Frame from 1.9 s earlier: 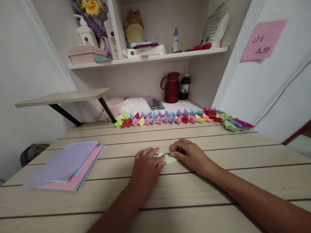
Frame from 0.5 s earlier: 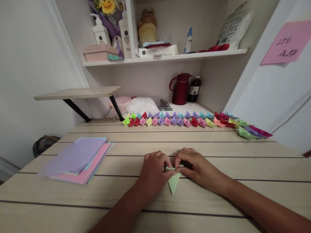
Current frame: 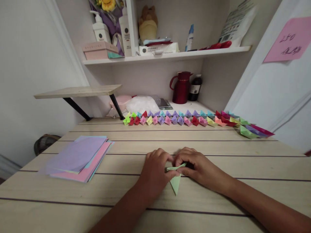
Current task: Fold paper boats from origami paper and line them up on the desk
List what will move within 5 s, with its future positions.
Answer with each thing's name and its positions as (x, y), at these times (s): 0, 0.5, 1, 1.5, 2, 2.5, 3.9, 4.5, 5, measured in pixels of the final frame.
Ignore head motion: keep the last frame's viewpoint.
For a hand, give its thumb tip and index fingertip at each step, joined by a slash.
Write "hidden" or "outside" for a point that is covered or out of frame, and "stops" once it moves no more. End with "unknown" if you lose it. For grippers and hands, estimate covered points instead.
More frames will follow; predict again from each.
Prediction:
light green origami paper: (175, 179) (171, 157) (171, 156) (181, 161) (176, 153) (177, 153) (182, 158) (184, 163) (181, 164)
left hand: (177, 173)/(174, 166) (169, 151)/(165, 161) (167, 149)/(164, 157) (177, 161)/(179, 157) (172, 152)/(174, 166) (170, 150)/(176, 161) (175, 155)/(179, 167) (180, 158)/(180, 172) (174, 163)/(168, 146)
right hand: (175, 170)/(177, 170) (181, 157)/(176, 155) (187, 146)/(184, 151) (187, 157)/(184, 161) (182, 158)/(183, 161) (187, 157)/(179, 153) (190, 150)/(184, 161) (184, 160)/(178, 146) (183, 165)/(184, 163)

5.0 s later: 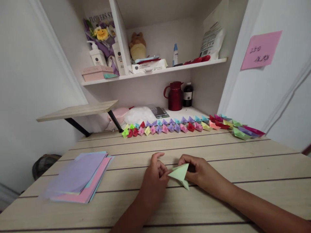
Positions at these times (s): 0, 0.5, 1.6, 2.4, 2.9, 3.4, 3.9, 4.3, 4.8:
light green origami paper: (180, 175) (177, 176) (184, 182) (182, 181) (181, 182) (184, 188) (184, 189) (171, 170) (171, 165)
left hand: (173, 174)/(166, 157) (176, 176)/(166, 171) (174, 189)/(180, 188) (173, 178)/(171, 183) (171, 179)/(170, 177) (175, 186)/(171, 176) (177, 186)/(173, 176) (169, 171)/(170, 176) (172, 174)/(169, 164)
right hand: (182, 175)/(182, 173) (182, 172)/(181, 171) (191, 187)/(185, 180) (181, 170)/(184, 174) (179, 175)/(171, 170) (183, 178)/(183, 176) (183, 176)/(183, 178) (177, 166)/(179, 171) (177, 164)/(182, 166)

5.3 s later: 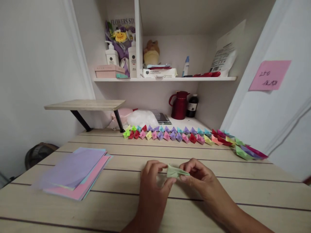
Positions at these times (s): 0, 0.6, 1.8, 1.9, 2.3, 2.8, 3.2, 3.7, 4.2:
light green origami paper: (175, 172) (180, 183) (170, 184) (170, 184) (170, 184) (169, 186) (172, 186) (166, 177) (172, 169)
left hand: (169, 179)/(166, 169) (169, 179)/(176, 183) (164, 185)/(162, 188) (164, 186)/(163, 187) (163, 186)/(162, 185) (163, 185)/(171, 179) (164, 187)/(172, 182) (169, 181)/(170, 180) (177, 178)/(172, 170)
right hand: (181, 176)/(188, 176) (191, 185)/(183, 178) (175, 183)/(175, 188) (175, 183)/(175, 186) (176, 183)/(174, 180) (176, 184)/(170, 186) (175, 194)/(166, 181) (174, 179)/(169, 178) (175, 169)/(175, 179)

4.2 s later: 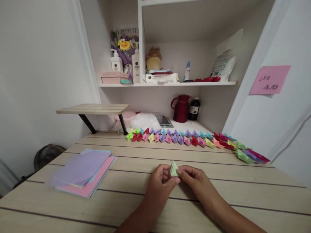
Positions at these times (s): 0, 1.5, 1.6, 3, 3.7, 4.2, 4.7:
light green origami paper: (173, 170) (180, 179) (180, 179) outside outside outside outside
left hand: (178, 179)/(174, 171) (176, 178)/(178, 188) (175, 177)/(179, 187) outside outside outside outside
right hand: (176, 170)/(177, 180) (185, 177)/(173, 178) (185, 178)/(174, 180) outside outside outside outside

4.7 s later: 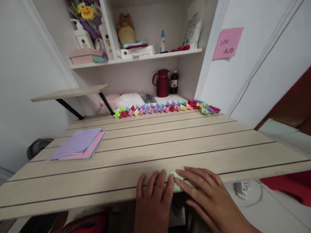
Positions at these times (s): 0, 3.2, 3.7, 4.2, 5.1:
light green origami paper: (175, 180) (167, 194) (148, 124) (148, 126) (152, 131)
left hand: (174, 195)/(176, 179) (166, 184)/(164, 196) (147, 127)/(149, 126) (149, 127)/(149, 129) (151, 132)/(152, 134)
right hand: (192, 196)/(177, 182) (165, 203)/(170, 209) (147, 126)/(150, 130) (148, 129)/(150, 134) (156, 128)/(155, 129)

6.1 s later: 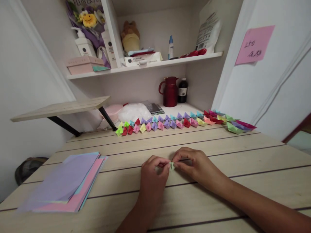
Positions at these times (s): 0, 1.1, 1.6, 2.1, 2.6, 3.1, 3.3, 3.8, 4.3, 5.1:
left hand: (169, 166)/(172, 164) (167, 167)/(171, 171) (166, 167)/(170, 171) (168, 168)/(172, 171) (167, 168)/(171, 172) (163, 169)/(170, 168) (164, 167)/(169, 161) (166, 169)/(169, 171) (165, 169)/(169, 170) (165, 169)/(167, 168)
right hand: (176, 163)/(174, 166) (176, 164)/(174, 166) (178, 165)/(177, 167) (177, 171)/(174, 165) (179, 170)/(175, 166) (180, 166)/(177, 167) (179, 165)/(177, 166) (177, 169)/(178, 170) stops

